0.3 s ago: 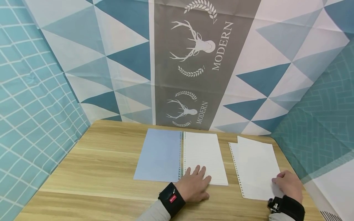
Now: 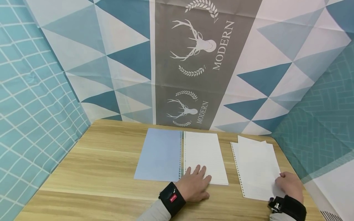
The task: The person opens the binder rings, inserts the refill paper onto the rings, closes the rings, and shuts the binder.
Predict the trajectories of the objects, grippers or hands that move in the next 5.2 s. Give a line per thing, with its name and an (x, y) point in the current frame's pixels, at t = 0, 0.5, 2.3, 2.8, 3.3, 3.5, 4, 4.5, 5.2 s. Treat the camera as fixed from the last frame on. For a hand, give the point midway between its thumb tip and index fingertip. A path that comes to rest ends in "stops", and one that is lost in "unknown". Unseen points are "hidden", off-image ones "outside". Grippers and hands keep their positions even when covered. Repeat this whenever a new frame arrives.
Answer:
white punched refill sheet: (258, 171) (260, 167) (261, 165) (261, 164) (260, 159) (260, 157) (259, 151) (254, 145) (249, 143)
right hand: (281, 183) (285, 181) (285, 178) (285, 177) unknown

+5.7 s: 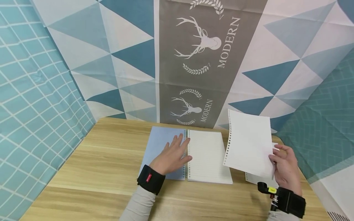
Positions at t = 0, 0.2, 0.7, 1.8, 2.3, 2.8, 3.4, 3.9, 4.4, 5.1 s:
white punched refill sheet: (249, 143) (250, 142) (247, 141) (238, 141) (232, 142) (228, 143) (222, 143) (220, 143) (215, 144) (213, 146)
right hand: (270, 151) (265, 150) (261, 149) (251, 151) (247, 151) (244, 150) (239, 150) (237, 150) (232, 150) (228, 151)

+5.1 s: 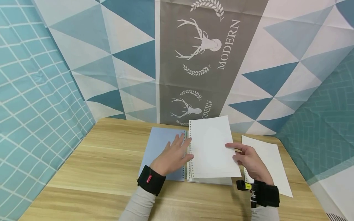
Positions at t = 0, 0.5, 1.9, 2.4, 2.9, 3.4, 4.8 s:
white punched refill sheet: (212, 147) (209, 148) (209, 150) stops
left hand: (189, 148) (195, 153) (195, 156) (196, 158) (193, 159) (191, 165) (190, 172)

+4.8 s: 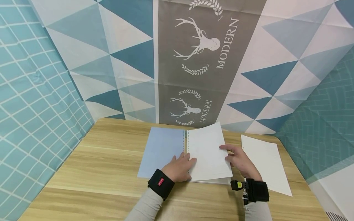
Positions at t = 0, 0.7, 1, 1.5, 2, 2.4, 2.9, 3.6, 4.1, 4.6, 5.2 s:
right hand: (221, 153) (222, 156) (221, 157) (222, 157) (222, 158) (219, 157) (216, 158) (217, 157) (217, 157) (216, 157) (214, 159)

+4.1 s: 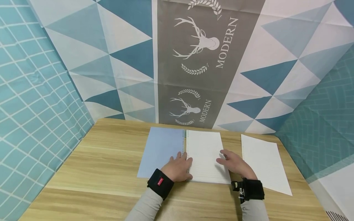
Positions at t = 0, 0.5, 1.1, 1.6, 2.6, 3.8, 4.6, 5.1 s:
left hand: (188, 172) (188, 172) (186, 173) (185, 173) (201, 164) (215, 187) stops
right hand: (217, 157) (216, 157) (214, 159) (213, 159) (229, 147) (275, 176) (282, 182) (282, 184)

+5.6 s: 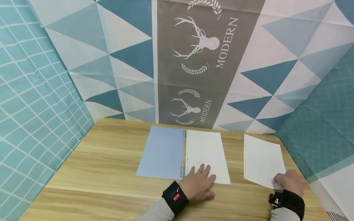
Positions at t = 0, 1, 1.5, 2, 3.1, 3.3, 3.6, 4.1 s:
right hand: (284, 182) (285, 181) (291, 176) (291, 177) (288, 182) stops

